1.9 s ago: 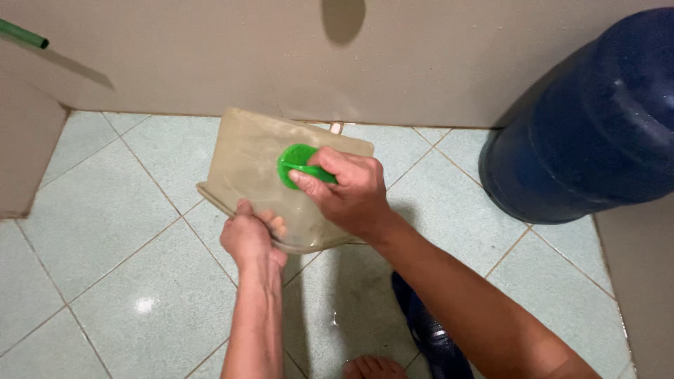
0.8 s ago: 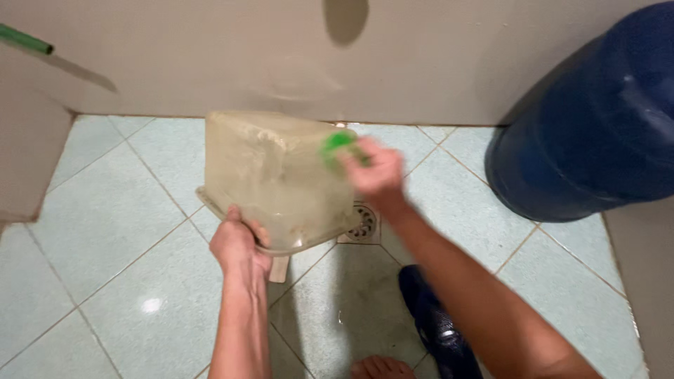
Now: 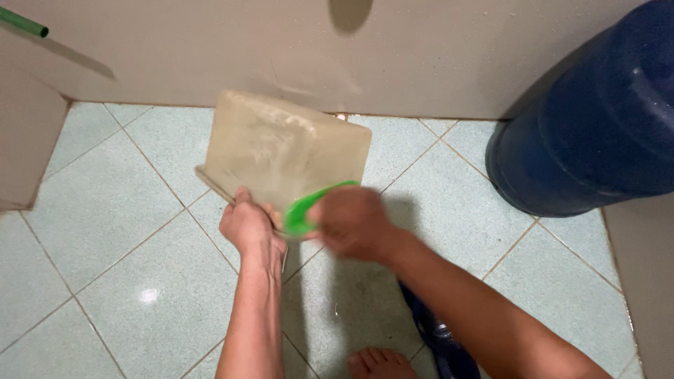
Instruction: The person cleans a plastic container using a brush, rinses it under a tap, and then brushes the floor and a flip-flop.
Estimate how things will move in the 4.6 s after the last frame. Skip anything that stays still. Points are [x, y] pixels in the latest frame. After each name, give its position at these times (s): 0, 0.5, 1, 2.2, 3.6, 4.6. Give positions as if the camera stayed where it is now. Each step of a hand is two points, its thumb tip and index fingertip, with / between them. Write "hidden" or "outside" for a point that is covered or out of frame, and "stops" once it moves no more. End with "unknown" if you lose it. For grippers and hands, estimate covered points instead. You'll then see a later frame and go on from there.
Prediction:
translucent plastic container: [284, 162] [286, 159] [286, 160] [272, 163] [336, 182] [326, 188]
green scrub brush: [314, 208] [313, 209] [309, 207] [357, 197] [377, 144] [349, 185]
left hand: [239, 188]/[252, 190] [242, 186]/[252, 190] [240, 184]/[252, 189] [219, 183]/[234, 188] [316, 202]/[320, 204] [331, 209]/[325, 202]
right hand: [312, 232]/[321, 223] [308, 242]/[315, 233] [302, 239]/[312, 228] [348, 219]/[352, 215] [378, 129]/[373, 136] [336, 146]/[333, 168]

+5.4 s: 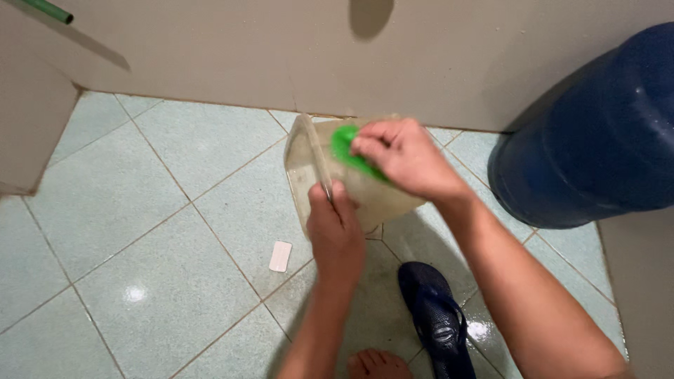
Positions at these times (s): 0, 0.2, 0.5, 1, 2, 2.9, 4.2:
translucent plastic container: [350, 176] [349, 176] [358, 174] [364, 168] [361, 161] [340, 166] [338, 123]
green scrub brush: [360, 154] [364, 176] [372, 148] [391, 207] [365, 207] [420, 177] [395, 176]
left hand: [338, 188]/[340, 193] [341, 187]/[343, 194] [336, 179]/[348, 190] [326, 171]/[350, 178] [320, 146]/[337, 162] [318, 143]/[330, 161] [319, 126]/[320, 131]
right hand: [361, 141]/[355, 147] [359, 154]/[355, 171] [369, 124]/[363, 141] [379, 188]/[378, 209] [379, 196]/[369, 207] [420, 172]/[413, 186] [400, 177]/[396, 186]

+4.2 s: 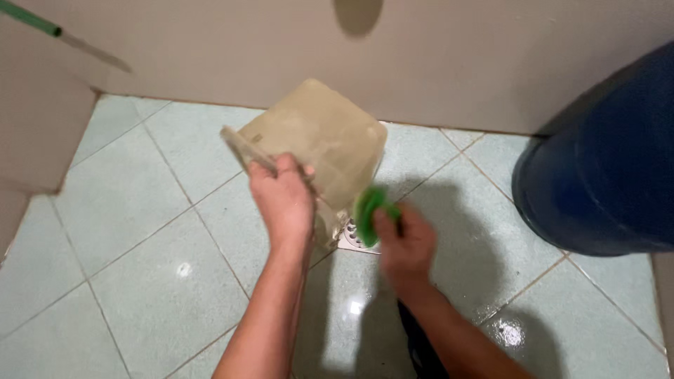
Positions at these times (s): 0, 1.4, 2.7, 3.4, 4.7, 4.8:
translucent plastic container: [310, 156] [301, 222] [317, 206] [325, 203] [331, 227] [330, 226]
green scrub brush: [374, 216] [420, 193] [435, 255] [374, 134] [405, 149] [381, 145]
left hand: [286, 160]/[289, 163] [337, 285]/[346, 274] [283, 254]/[274, 254] [272, 255]/[265, 226] stops
right hand: [379, 217]/[374, 227] [411, 189]/[425, 182] [423, 257]/[425, 248] [367, 133]/[374, 122] [401, 151]/[405, 137] [373, 145]/[380, 130]

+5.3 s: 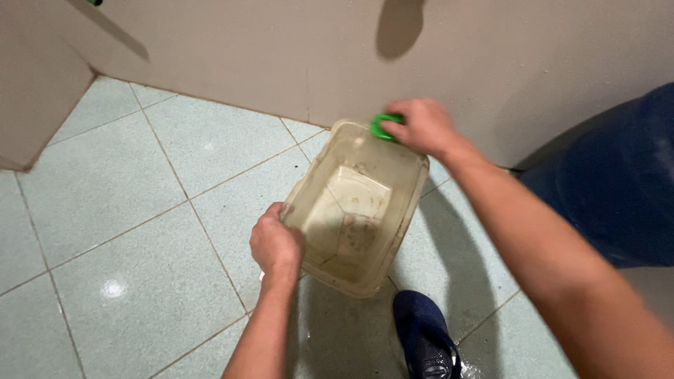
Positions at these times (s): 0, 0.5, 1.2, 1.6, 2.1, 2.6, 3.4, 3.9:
translucent plastic container: [355, 207] [356, 213] [363, 203] [380, 218] [385, 257] [379, 264] [387, 262] [384, 253]
green scrub brush: [389, 127] [295, 173] [514, 195] [509, 239] [399, 204] [391, 203] [450, 171] [472, 160]
left hand: [287, 230]/[287, 205] [290, 226]/[291, 204] [425, 269]/[388, 235] [350, 208]/[340, 209] [355, 232]/[358, 221] [350, 234]/[353, 222] [348, 237]/[349, 223] [327, 228]/[329, 216]
right hand: [382, 125]/[384, 118] [293, 178]/[289, 168] [533, 181]/[525, 175] [510, 259]/[509, 242] [407, 223]/[386, 231] [405, 230]/[385, 228] [448, 192]/[434, 183] [471, 172]/[464, 159]

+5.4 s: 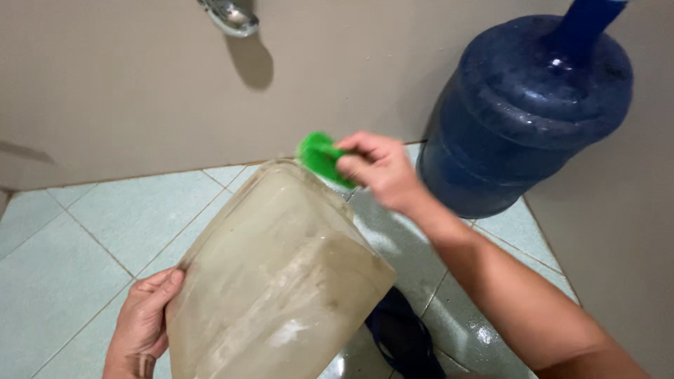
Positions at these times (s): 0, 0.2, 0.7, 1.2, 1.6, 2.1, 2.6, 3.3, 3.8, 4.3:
translucent plastic container: [276, 279] [284, 288] [251, 266] [274, 280] [225, 207] [238, 206] [259, 214] [262, 219] [248, 217] [256, 222]
green scrub brush: [329, 160] [340, 189] [376, 168] [373, 200] [348, 187] [333, 268] [295, 267] [302, 269] [380, 222] [365, 253]
left hand: [177, 273]/[195, 271] [186, 277]/[203, 277] [179, 275]/[193, 274] [203, 284]/[213, 278] [201, 274]/[205, 262] [192, 272]/[208, 256] [215, 264]/[234, 260] [225, 257]/[241, 252] [235, 216]/[209, 222] [278, 272]/[280, 265]
right hand: [343, 164]/[338, 155] [342, 192]/[335, 184] [385, 155]/[375, 155] [371, 187]/[369, 185] [361, 168]/[352, 169] [331, 249]/[331, 258] [298, 276]/[300, 264] [309, 273]/[309, 264] [375, 218]/[381, 210] [376, 260]/[370, 242]

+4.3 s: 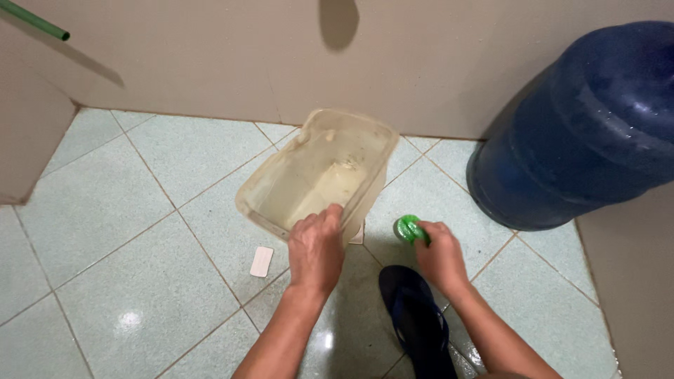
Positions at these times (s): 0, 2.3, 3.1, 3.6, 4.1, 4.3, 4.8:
green scrub brush: [413, 230] [409, 201] stops
left hand: [330, 226]/[334, 220] [353, 141]/[359, 143] [371, 90]/[363, 86] [364, 108]/[357, 109] [372, 95]/[370, 92] [349, 78]/[347, 76] [337, 213]/[339, 199]
right hand: [419, 240]/[417, 222] outside [361, 81]/[347, 85] [353, 90]/[339, 102] [365, 88]/[347, 98] [346, 84]/[329, 94] [328, 89]/[321, 100]

